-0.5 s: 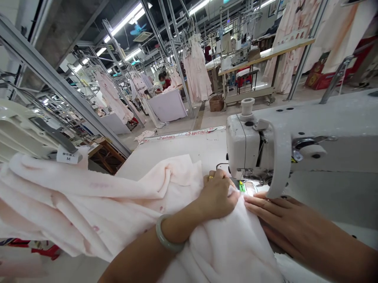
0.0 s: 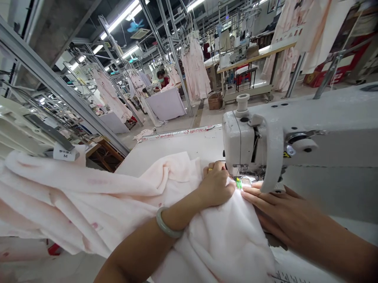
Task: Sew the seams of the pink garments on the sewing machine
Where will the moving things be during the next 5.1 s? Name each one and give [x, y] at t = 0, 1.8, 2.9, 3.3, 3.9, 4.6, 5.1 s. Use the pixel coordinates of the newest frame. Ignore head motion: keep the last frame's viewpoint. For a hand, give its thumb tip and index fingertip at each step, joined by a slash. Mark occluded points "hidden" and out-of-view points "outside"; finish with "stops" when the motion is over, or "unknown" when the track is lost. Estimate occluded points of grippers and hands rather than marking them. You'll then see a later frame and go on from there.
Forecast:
pale pink fleece garment: [168, 195] [168, 194] [166, 199] [169, 199] [171, 199] [174, 200] [168, 203]
left hand: [229, 184]/[227, 187] [239, 203]/[242, 204] [227, 196]/[231, 196] [228, 198]/[235, 199] [237, 217]/[247, 211] [242, 226]/[251, 212] [243, 229]/[248, 214]
right hand: [258, 209]/[237, 196] [274, 230]/[245, 230] [251, 211]/[234, 197] [267, 233]/[252, 233] [264, 241]/[267, 251] [265, 245]/[267, 256] [264, 221]/[249, 215]

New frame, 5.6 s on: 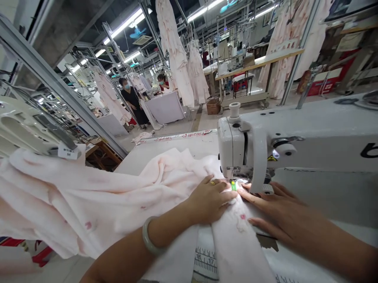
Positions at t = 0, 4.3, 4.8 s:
pale pink fleece garment: [168, 193] [163, 200] [168, 199]
left hand: [229, 202]/[236, 197] [237, 227]/[236, 236] [241, 228]/[244, 204]

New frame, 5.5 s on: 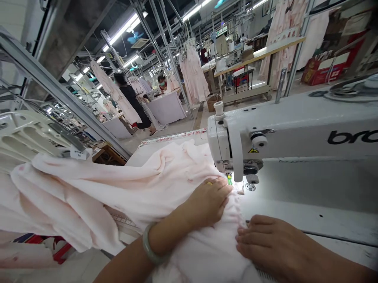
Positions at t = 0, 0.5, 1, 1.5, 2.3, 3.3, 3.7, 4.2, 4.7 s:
pale pink fleece garment: [165, 190] [166, 187] [164, 183] [164, 181] [159, 176] [164, 181] [162, 180] [161, 180] [161, 177]
left hand: [226, 200]/[233, 197] [221, 197]/[228, 197] [218, 191]/[224, 195] [224, 191]/[225, 194] [217, 184]/[209, 194] [227, 202]/[227, 205] [230, 206]/[230, 208] [225, 205]/[232, 204] [224, 195]/[230, 193]
right hand: [246, 248]/[237, 261] [239, 226]/[232, 237] [235, 204]/[235, 218] [237, 199]/[229, 208] [239, 199]/[236, 207] [244, 216]/[238, 224] [244, 218]/[238, 225] [243, 206]/[230, 202] [244, 198]/[229, 191]

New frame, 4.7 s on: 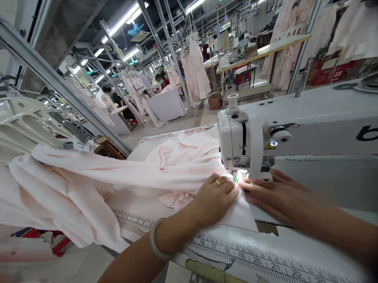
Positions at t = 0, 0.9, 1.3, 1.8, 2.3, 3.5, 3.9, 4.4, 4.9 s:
left hand: [230, 193]/[236, 190] [234, 201]/[234, 206] [229, 196]/[233, 196] [234, 200]/[232, 202] [231, 198]/[236, 193] [235, 196]/[236, 196] [233, 198]/[236, 199] stops
right hand: [253, 196]/[236, 188] [254, 232]/[234, 232] [253, 223]/[234, 215] [250, 215]/[247, 220] [249, 218]/[241, 213] [251, 217]/[239, 212] [262, 194]/[249, 197] [251, 200]/[235, 197] [250, 198]/[236, 196]

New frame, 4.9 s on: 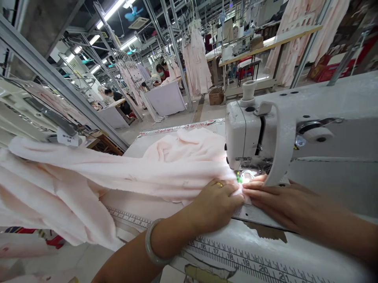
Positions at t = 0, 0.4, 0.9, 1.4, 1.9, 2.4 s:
left hand: [235, 200]/[238, 202] [238, 195]/[238, 195] [237, 193]/[239, 195] [234, 195]/[237, 194] [232, 196]/[236, 193] [233, 193]/[234, 193]
right hand: [255, 201]/[240, 197] [255, 199]/[242, 193] [261, 202]/[242, 201] [260, 203]/[239, 196] [260, 202]/[245, 194] [258, 200]/[241, 183]

